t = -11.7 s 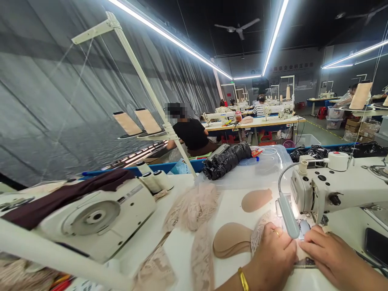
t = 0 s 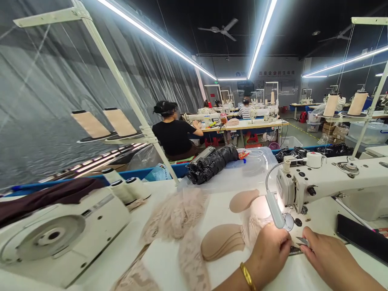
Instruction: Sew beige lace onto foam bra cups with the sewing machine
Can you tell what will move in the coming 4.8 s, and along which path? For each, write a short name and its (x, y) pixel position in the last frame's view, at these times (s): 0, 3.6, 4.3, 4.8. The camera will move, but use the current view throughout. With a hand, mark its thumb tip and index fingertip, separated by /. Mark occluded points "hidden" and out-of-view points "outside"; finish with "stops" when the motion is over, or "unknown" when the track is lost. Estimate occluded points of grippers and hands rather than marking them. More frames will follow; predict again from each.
right hand: (306, 244)/(306, 246) (291, 218)/(293, 218) stops

